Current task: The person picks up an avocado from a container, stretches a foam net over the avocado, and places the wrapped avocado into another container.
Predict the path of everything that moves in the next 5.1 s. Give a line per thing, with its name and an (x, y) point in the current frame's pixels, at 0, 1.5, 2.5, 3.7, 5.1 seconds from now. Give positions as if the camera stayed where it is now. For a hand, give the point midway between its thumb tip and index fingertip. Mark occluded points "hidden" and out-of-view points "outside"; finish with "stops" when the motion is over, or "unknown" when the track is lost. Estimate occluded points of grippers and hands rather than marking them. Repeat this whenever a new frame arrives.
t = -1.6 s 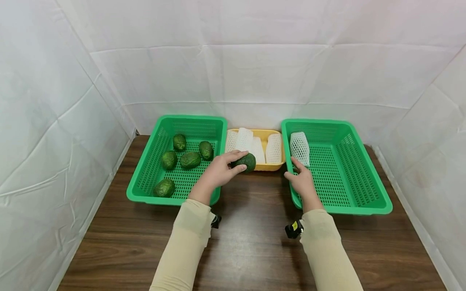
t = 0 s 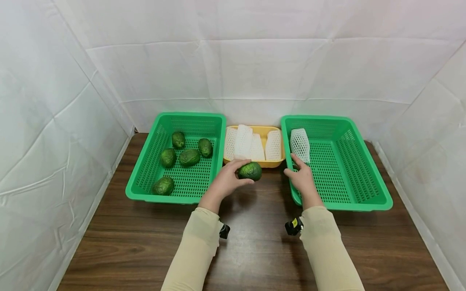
green avocado: (250, 171) (254, 179) (254, 184) (254, 184) (254, 188)
left hand: (254, 170) (257, 177) (257, 180) (258, 178) (228, 162)
right hand: (289, 160) (289, 160) (289, 160) (289, 160) (248, 156)

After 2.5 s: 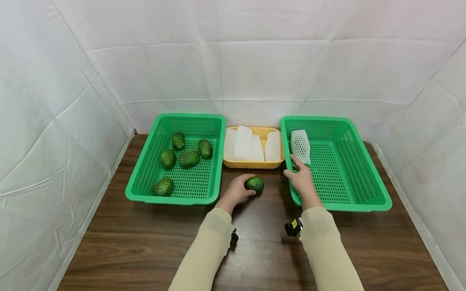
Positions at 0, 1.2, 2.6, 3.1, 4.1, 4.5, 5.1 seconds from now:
white foam net sleeve: (242, 142) (242, 142) (242, 142) (248, 143) (249, 149) (243, 165) (239, 161)
left hand: (257, 181) (258, 179) (228, 163) (227, 164) (231, 162) (235, 164) (224, 162)
right hand: (289, 161) (289, 161) (248, 156) (251, 152) (268, 145) (261, 148) (257, 159)

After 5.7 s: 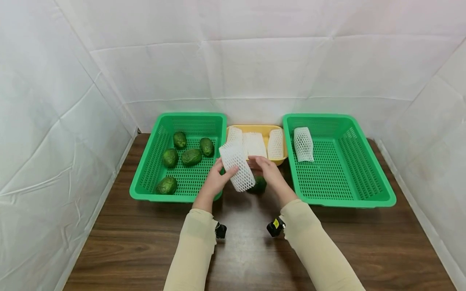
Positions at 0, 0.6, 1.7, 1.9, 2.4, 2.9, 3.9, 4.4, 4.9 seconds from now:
green avocado: (257, 185) (256, 183) (266, 138) (262, 144) (263, 146) (263, 149) (264, 152) (253, 155) (254, 153)
white foam net sleeve: (237, 166) (224, 161) (243, 165) (243, 165) (244, 167) (244, 170) (246, 170) (242, 173) (243, 173)
left hand: (238, 160) (227, 156) (245, 167) (246, 166) (247, 166) (247, 166) (247, 168) (246, 165) (249, 160)
right hand: (252, 159) (258, 179) (275, 136) (270, 139) (267, 141) (266, 144) (265, 144) (258, 148) (261, 147)

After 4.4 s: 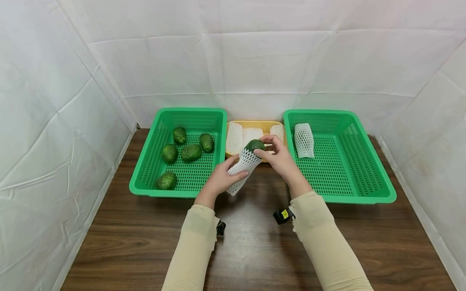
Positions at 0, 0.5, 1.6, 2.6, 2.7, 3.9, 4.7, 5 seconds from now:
green avocado: (253, 151) (255, 149) (251, 152) (242, 161) (242, 161) (240, 167) (235, 166) (238, 163)
left hand: (247, 161) (250, 156) (249, 158) (246, 156) (246, 156) (244, 155) (231, 148) (230, 148)
right hand: (259, 145) (261, 143) (257, 146) (252, 152) (252, 152) (248, 159) (242, 160) (244, 156)

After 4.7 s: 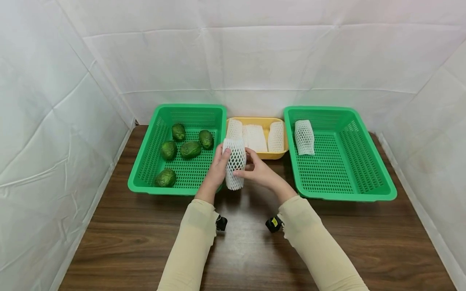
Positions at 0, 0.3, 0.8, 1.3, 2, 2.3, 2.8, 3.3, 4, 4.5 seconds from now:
green avocado: (235, 163) (238, 161) (315, 107) (330, 131) (318, 134) stops
white foam net sleeve: (234, 164) (237, 162) (314, 108) (330, 133) (318, 135) stops
left hand: (230, 145) (230, 145) (234, 146) (235, 147) (236, 148) (236, 149) (237, 149) (239, 153) (227, 160) (225, 159)
right hand: (241, 158) (243, 154) (315, 109) (334, 135) (322, 136) stops

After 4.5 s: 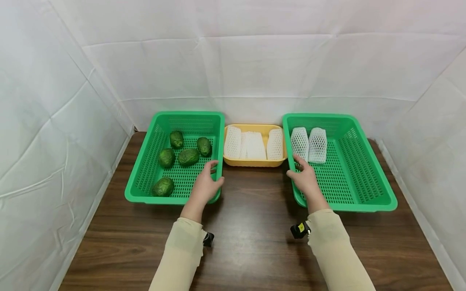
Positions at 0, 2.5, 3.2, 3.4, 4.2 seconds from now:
green avocado: (162, 187) hidden (171, 176) (174, 173) (196, 154)

